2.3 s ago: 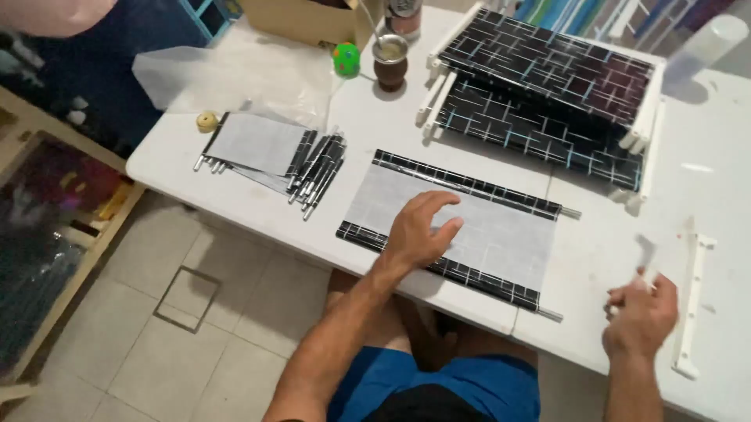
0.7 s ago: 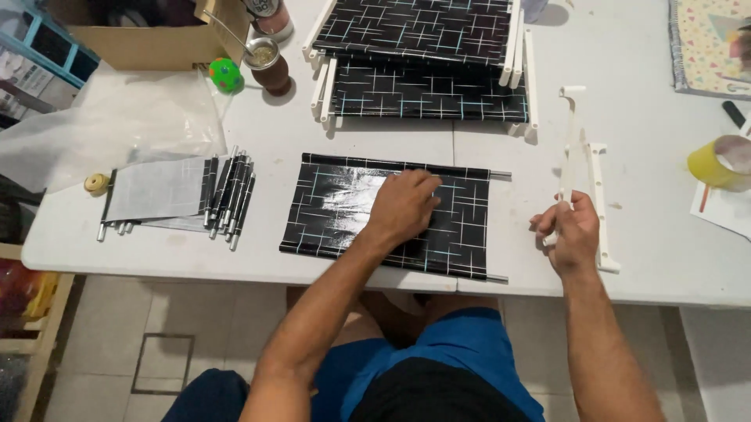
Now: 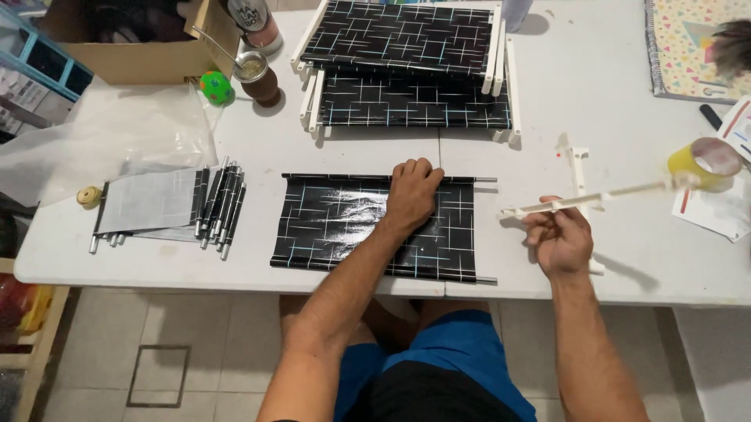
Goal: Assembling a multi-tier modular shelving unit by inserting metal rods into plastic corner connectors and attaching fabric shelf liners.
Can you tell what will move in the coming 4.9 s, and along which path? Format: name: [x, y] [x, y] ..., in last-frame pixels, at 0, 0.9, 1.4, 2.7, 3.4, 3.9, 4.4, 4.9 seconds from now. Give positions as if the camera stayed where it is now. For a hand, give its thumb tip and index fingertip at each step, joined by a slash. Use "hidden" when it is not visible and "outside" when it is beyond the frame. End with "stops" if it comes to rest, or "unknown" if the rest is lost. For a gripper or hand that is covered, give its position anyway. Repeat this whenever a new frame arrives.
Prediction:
large black patterned shelf liner with rods: [378, 229] [374, 225] [373, 225] [368, 213] [367, 212] [369, 206] stops
white plastic connector bar: [598, 197] [514, 243] [515, 248] [489, 208] [491, 211] stops
left hand: [435, 178]/[437, 181] [446, 182]/[444, 182] [444, 182]/[443, 184] [485, 273]/[483, 261] [488, 263]/[477, 265] [489, 263]/[477, 271] [482, 261]/[477, 264] [472, 262]/[467, 267]
right hand: [558, 213]/[546, 202] [504, 197]/[511, 170] [506, 202]/[509, 177] [489, 256]/[504, 231] [500, 280]/[504, 244] [496, 283]/[511, 272] [495, 282]/[510, 269] [485, 283]/[508, 275]

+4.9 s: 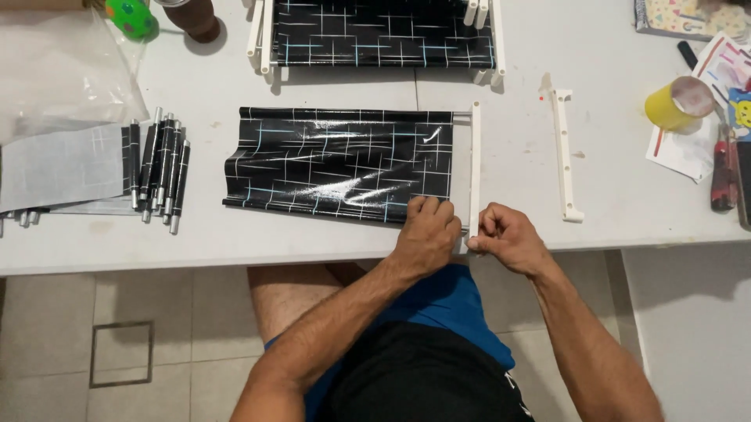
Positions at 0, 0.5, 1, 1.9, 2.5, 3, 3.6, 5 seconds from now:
large black patterned shelf liner with rods: [340, 165] [345, 182] [316, 204] [329, 93] [369, 78] [449, 108] [378, 183] [370, 193]
white plastic connector bar: [475, 172] [471, 215] [420, 280] [363, 229] [356, 213] [318, 224] [245, 163] [241, 193]
left hand: [455, 225]/[449, 231] [449, 295]/[441, 290] [363, 300]/[359, 289] [311, 234]/[303, 212] [295, 207]/[302, 203] [276, 133]/[281, 127] [313, 135]/[312, 122] [453, 133]/[451, 141]
right hand: [467, 245]/[490, 235] [453, 288]/[467, 276] [498, 381]/[528, 410] [416, 131]/[419, 106] [438, 139]/[434, 132] [467, 174]/[468, 178] [554, 187]/[568, 171] [569, 156]/[582, 139]

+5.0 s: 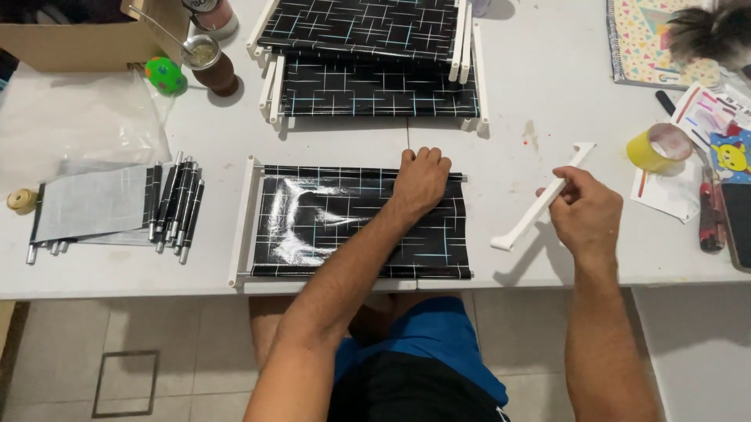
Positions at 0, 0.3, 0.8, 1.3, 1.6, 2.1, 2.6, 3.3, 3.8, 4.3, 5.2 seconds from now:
large black patterned shelf liner with rods: [361, 223] [360, 218] [358, 218] [359, 221] [362, 224] [350, 219] [353, 203] [356, 194] [363, 200] [376, 184] [400, 93]
white plastic connector bar: [244, 222] [244, 222] [244, 222] [244, 222] [241, 235] [215, 226] [229, 214] [236, 196] [243, 195] [223, 203] [281, 223]
white plastic connector bar: [543, 197] [546, 190] [501, 217] [485, 225] [486, 222] [485, 220] [471, 199] [469, 198] [465, 193] [487, 168] hidden
left hand: [438, 168]/[437, 175] [453, 164]/[445, 164] [454, 159]/[450, 161] [451, 157]/[453, 168] [448, 156]/[452, 169] [446, 152]/[450, 168] [443, 138]/[448, 149] [455, 243]/[455, 242] [257, 212]/[233, 207] [260, 232]/[241, 202] [309, 208]/[274, 186]
right hand: [544, 189]/[554, 174] [532, 210]/[532, 192] [496, 193]/[487, 167] [479, 197]/[481, 160] [480, 195]/[484, 155] [476, 190]/[481, 149] [467, 172]/[474, 134] [473, 238]/[485, 198] [469, 263]/[475, 236] [480, 224]/[492, 198] [500, 92]/[503, 29]

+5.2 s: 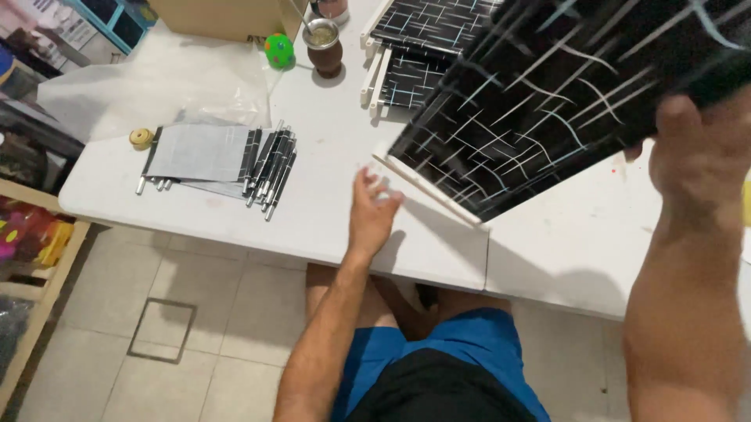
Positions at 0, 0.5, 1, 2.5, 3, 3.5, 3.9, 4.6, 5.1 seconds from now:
large black patterned shelf liner with rods: [552, 94] [516, 94] [514, 99] [510, 153] [435, 190] [430, 192] [426, 198] [428, 200] [432, 197]
white plastic connector bar: [427, 190] [476, 190] [473, 186] [385, 219] [379, 186] stops
white plastic connector bar: hidden hidden hidden [664, 105] [551, 195] [549, 195] [547, 196] [550, 193] [553, 189]
left hand: [399, 193]/[367, 168] [423, 151]/[431, 155] [417, 163]/[422, 162] [384, 137]/[394, 128] [451, 184]/[452, 178] [544, 245]/[537, 242] [553, 248]/[546, 243] [559, 249]/[547, 249] [563, 250]/[554, 251]
right hand: [663, 106]/[671, 49] [574, 128]/[595, 117] [521, 184]/[530, 176] [457, 262]/[462, 247] [485, 294]/[488, 280] [552, 264]/[570, 240] [552, 263]/[568, 237] [551, 260]/[562, 247] [555, 258]/[563, 247]

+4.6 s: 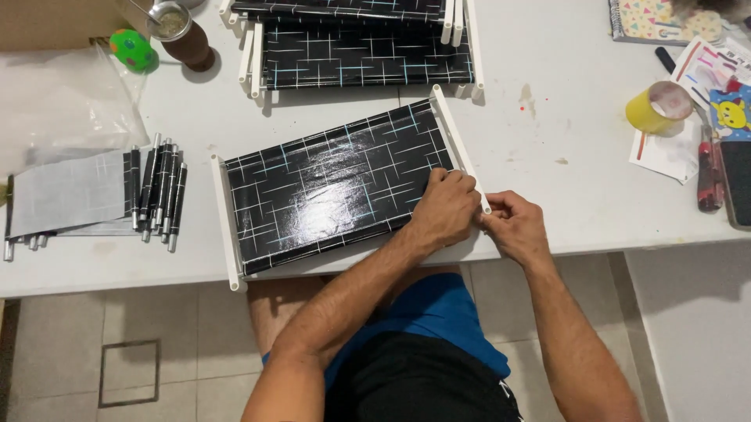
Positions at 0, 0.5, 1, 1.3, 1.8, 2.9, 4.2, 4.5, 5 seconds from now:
large black patterned shelf liner with rods: [338, 188] [341, 183] [343, 188] [344, 184] [351, 180] [347, 182] [347, 234] [350, 216] [380, 172]
white plastic connector bar: [225, 222] [225, 222] [225, 222] [225, 222] [225, 222] [187, 187] [129, 298] [119, 255] [215, 193]
white plastic connector bar: [461, 149] [465, 143] [464, 147] [464, 149] [462, 152] [493, 164] [441, 242] [479, 197] [512, 148]
left hand: [477, 207]/[468, 209] [481, 207]/[474, 209] [477, 208]/[473, 208] [474, 207]/[469, 207] [272, 217]/[248, 200] [213, 232]/[204, 199] [164, 234]/[191, 234] [106, 213]/[160, 161] [211, 194]/[237, 189]
right hand: [477, 216]/[485, 200] [481, 213]/[488, 200] [482, 215]/[490, 199] [476, 216]/[483, 200] [484, 201]/[483, 199] [491, 193]/[486, 213] unknown

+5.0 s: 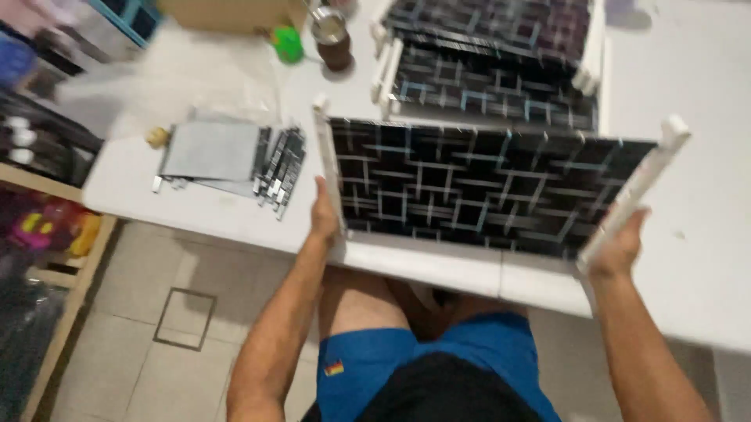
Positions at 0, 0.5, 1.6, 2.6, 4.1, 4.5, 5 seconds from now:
large black patterned shelf liner with rods: [475, 188] [480, 199] [447, 192] [447, 192] [447, 192] [436, 189] [442, 185]
white plastic connector bar: [631, 197] [590, 211] [567, 204] [567, 204] [567, 204] [563, 216] [568, 197]
small black patterned liner with rods: [214, 152] [212, 143] [289, 66] [559, 139] [604, 190] [621, 199] [621, 178]
left hand: [318, 170]/[336, 171] [280, 157]/[280, 151] [230, 62]/[244, 42] [525, 165]/[527, 164] [576, 261]/[579, 240] [555, 289]/[565, 265] [572, 274]/[570, 255]
right hand: [646, 202]/[618, 202] [587, 218]/[601, 196] [509, 214]/[530, 180] [614, 121]/[648, 63] [572, 246]/[619, 220] [627, 260]/[636, 251] [629, 247]/[634, 240]

